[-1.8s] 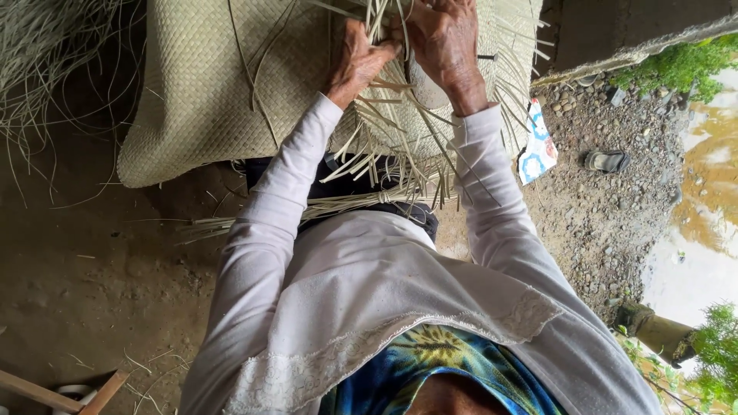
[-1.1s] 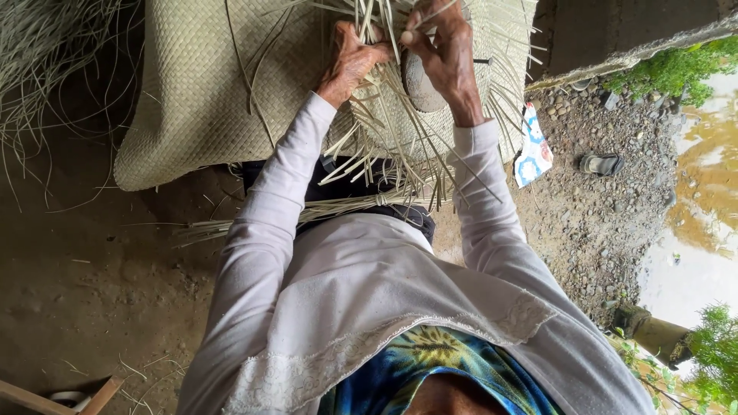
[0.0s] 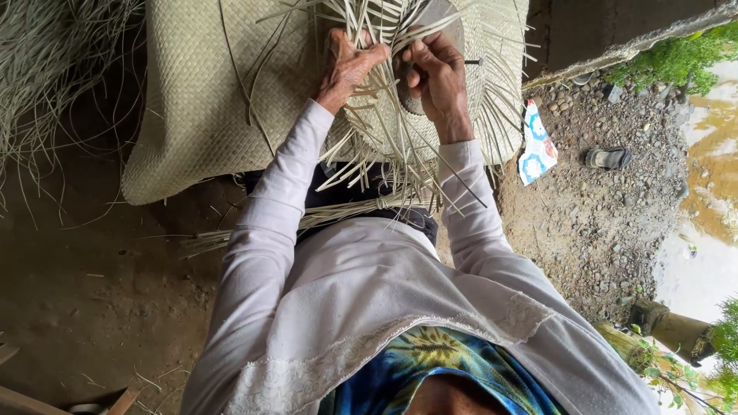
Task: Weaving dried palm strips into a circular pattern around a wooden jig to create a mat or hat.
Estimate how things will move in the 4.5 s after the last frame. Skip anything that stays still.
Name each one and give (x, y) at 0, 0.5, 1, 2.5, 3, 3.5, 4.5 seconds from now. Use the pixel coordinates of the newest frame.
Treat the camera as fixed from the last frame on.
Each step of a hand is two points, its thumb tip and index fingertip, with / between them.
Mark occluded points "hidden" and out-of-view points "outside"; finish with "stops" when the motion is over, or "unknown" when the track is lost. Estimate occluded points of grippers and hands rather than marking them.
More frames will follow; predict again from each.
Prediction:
left hand: (390, 48)/(339, 28) (389, 52)/(356, 36) (389, 49)/(346, 27) (381, 61)/(342, 42) (363, 50)/(360, 50) (364, 49)/(358, 24) (330, 96)/(317, 87)
right hand: (415, 43)/(416, 29) (414, 53)/(415, 45) (395, 44)/(402, 50) (429, 11)/outside (381, 55)/(374, 41) (380, 55)/(382, 52) (313, 147)/(305, 145)

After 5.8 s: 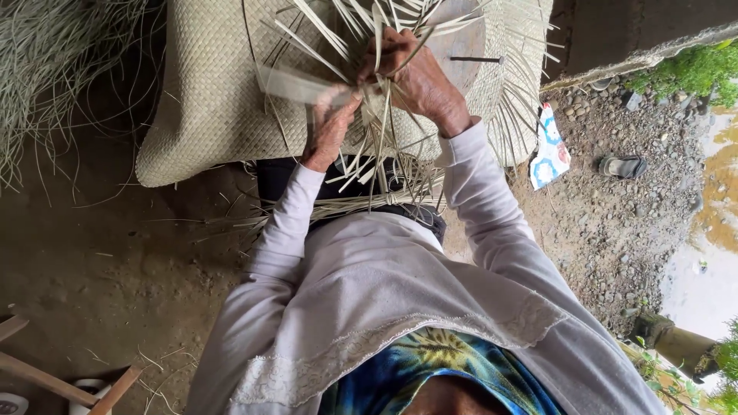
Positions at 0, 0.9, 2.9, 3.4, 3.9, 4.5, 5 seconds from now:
left hand: (361, 94)/(360, 102) (367, 92)/(367, 96) (360, 92)/(359, 79) (373, 89)/(355, 76) (374, 75)/(366, 89) (370, 77)/(374, 73) (377, 79)/(367, 77)
right hand: (358, 82)/(364, 82) (371, 91)/(367, 92) (381, 59)/(385, 58) (381, 48)/(383, 56) (373, 78)/(376, 75) (380, 72)/(380, 68) (380, 51)/(397, 45)

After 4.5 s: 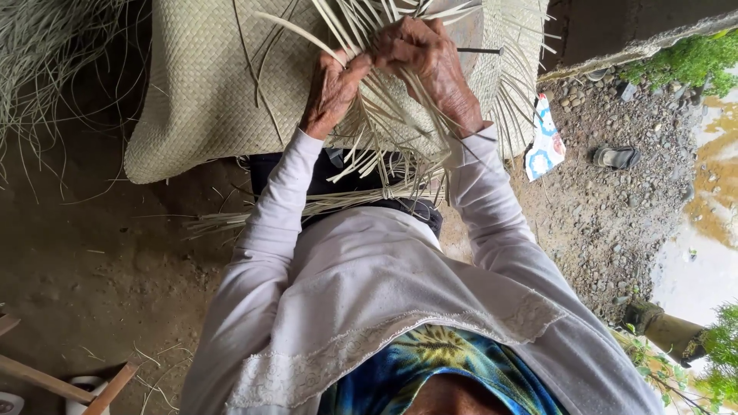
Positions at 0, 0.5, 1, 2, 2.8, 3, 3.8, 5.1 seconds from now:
left hand: (365, 68)/(370, 64) (373, 70)/(363, 68) (369, 56)/(373, 51) (382, 60)/(371, 51) (383, 45)/(372, 40) (366, 42)/(375, 43) (384, 46)/(379, 33) (391, 31)/(360, 12)
right hand: (376, 63)/(377, 59) (376, 41)/(393, 35) (379, 27)/(390, 21) (390, 43)/(393, 47) (395, 41)/(401, 45) (398, 15)/(402, 21) (396, 13)/(396, 21) (408, 36)/(412, 40)

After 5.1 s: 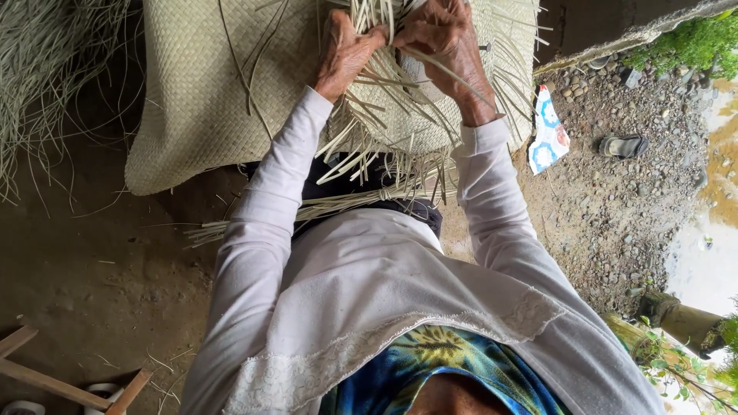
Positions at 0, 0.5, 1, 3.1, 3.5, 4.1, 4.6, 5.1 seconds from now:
left hand: (383, 33)/(351, 15) (377, 35)/(358, 18) (389, 34)/(355, 17) (383, 28)/(362, 0) outside (358, 68)/(333, 61) (308, 48)/(322, 54) (341, 111)/(333, 137)
right hand: (398, 38)/(402, 41) (390, 12)/(393, 6) (407, 14)/(404, 22) unknown

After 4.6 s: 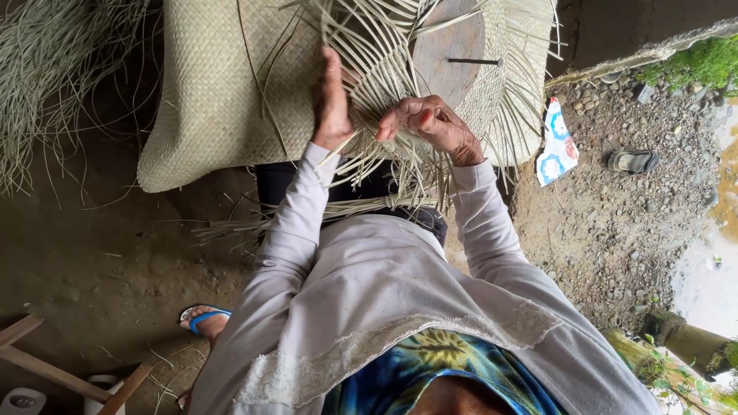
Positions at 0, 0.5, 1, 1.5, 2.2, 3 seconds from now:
circular palm weaving on wooden disc jig: (436, 69) (439, 69) (442, 67) (434, 70) (442, 75) (447, 102)
large woven palm mat: (263, 83) (263, 83) (263, 83) (263, 83) (264, 93) (311, 94)
small tied bundle of palm strips: (337, 210) (337, 210) (337, 210) (337, 210) (337, 210) (379, 201)
left hand: (323, 52)/(335, 57) (352, 115)/(342, 141) (363, 78)/(397, 66) (395, 104)/(371, 77) (296, 144)/(277, 172) (375, 204)/(374, 197)
right hand: (429, 115)/(384, 124) (475, 87)/(436, 85) (476, 53)/(450, 91) (457, 50)/(451, 83) (508, 89)/(497, 105) (512, 181)/(510, 175)

